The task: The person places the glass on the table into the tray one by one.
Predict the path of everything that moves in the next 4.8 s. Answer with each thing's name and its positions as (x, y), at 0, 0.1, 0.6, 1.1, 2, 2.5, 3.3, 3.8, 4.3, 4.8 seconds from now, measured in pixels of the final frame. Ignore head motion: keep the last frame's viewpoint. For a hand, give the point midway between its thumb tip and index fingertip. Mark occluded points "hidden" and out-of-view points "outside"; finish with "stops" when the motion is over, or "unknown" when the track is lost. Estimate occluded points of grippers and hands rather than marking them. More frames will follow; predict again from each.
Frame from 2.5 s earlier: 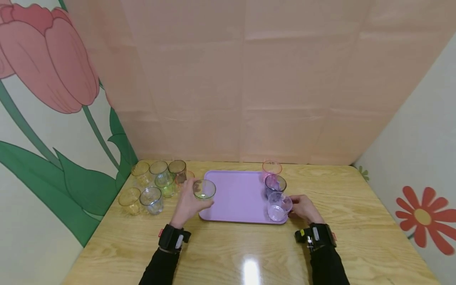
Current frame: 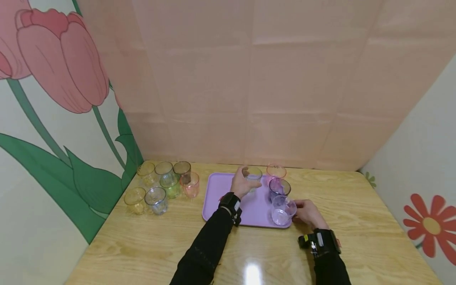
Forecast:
left hand: (267, 175) (267, 176) (268, 177) (268, 173) (267, 173) (266, 175) (255, 170) (245, 168) (234, 173) (226, 179)

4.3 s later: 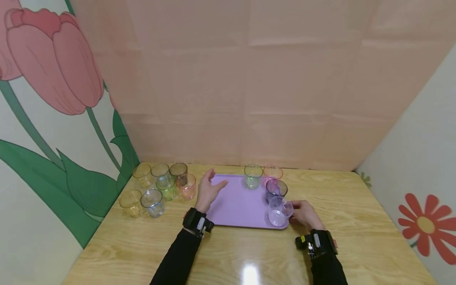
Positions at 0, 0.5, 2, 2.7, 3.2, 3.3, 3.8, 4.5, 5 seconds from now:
pink glass: (187, 186) (187, 186) (187, 186) (192, 185) (193, 186) (193, 186) (197, 184) (208, 184) (222, 185)
left hand: (231, 175) (223, 180) (206, 180) (205, 179) (205, 182) (205, 183) (209, 181) (223, 181) (237, 181)

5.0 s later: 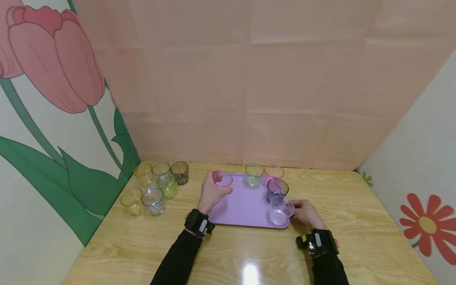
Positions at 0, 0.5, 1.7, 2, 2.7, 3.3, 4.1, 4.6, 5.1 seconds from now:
pink glass: (223, 184) (238, 187) (251, 190) (254, 189) stops
left hand: (238, 180) (252, 185) (266, 188) (268, 187) (269, 190) (269, 190) (261, 189) (244, 187) (231, 189)

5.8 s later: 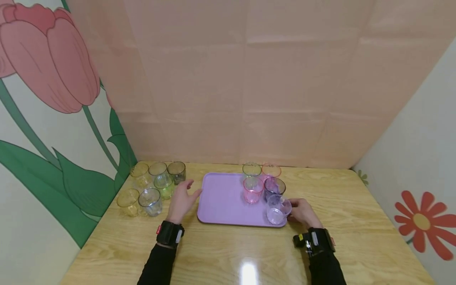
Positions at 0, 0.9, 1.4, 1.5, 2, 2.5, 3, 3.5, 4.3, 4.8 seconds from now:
blue glass: (150, 202) (151, 202) (152, 202) (154, 202) (161, 203) (166, 195) (170, 187) (178, 186) (198, 188) (216, 191)
left hand: (208, 185) (175, 189) (168, 195) (168, 195) (172, 203) (176, 191) (184, 182) (192, 180) (215, 183) (234, 188)

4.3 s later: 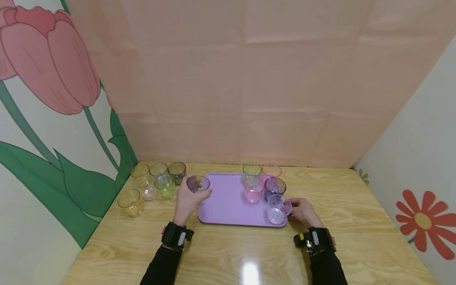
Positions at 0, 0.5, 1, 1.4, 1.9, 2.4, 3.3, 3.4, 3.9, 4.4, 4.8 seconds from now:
blue glass: (198, 188) (216, 191) (235, 198) (244, 203) (249, 206) (253, 208) stops
left hand: (216, 183) (234, 188) (251, 195) (259, 201) (265, 206) (267, 207) (267, 208) (267, 208) (258, 204) (234, 190) (219, 186)

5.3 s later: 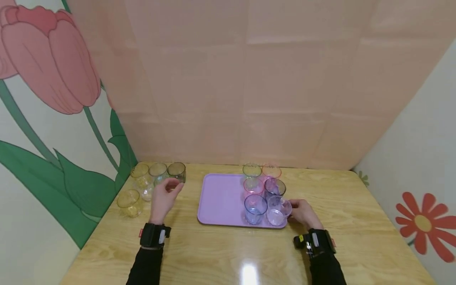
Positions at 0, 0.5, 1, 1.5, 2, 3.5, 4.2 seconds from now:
yellow glass: (130, 203) (130, 203) (130, 203) (130, 203) (130, 202) (138, 190) (166, 183)
left hand: (193, 183) (165, 178) (144, 183) (140, 198) (140, 201) (156, 183) (181, 178)

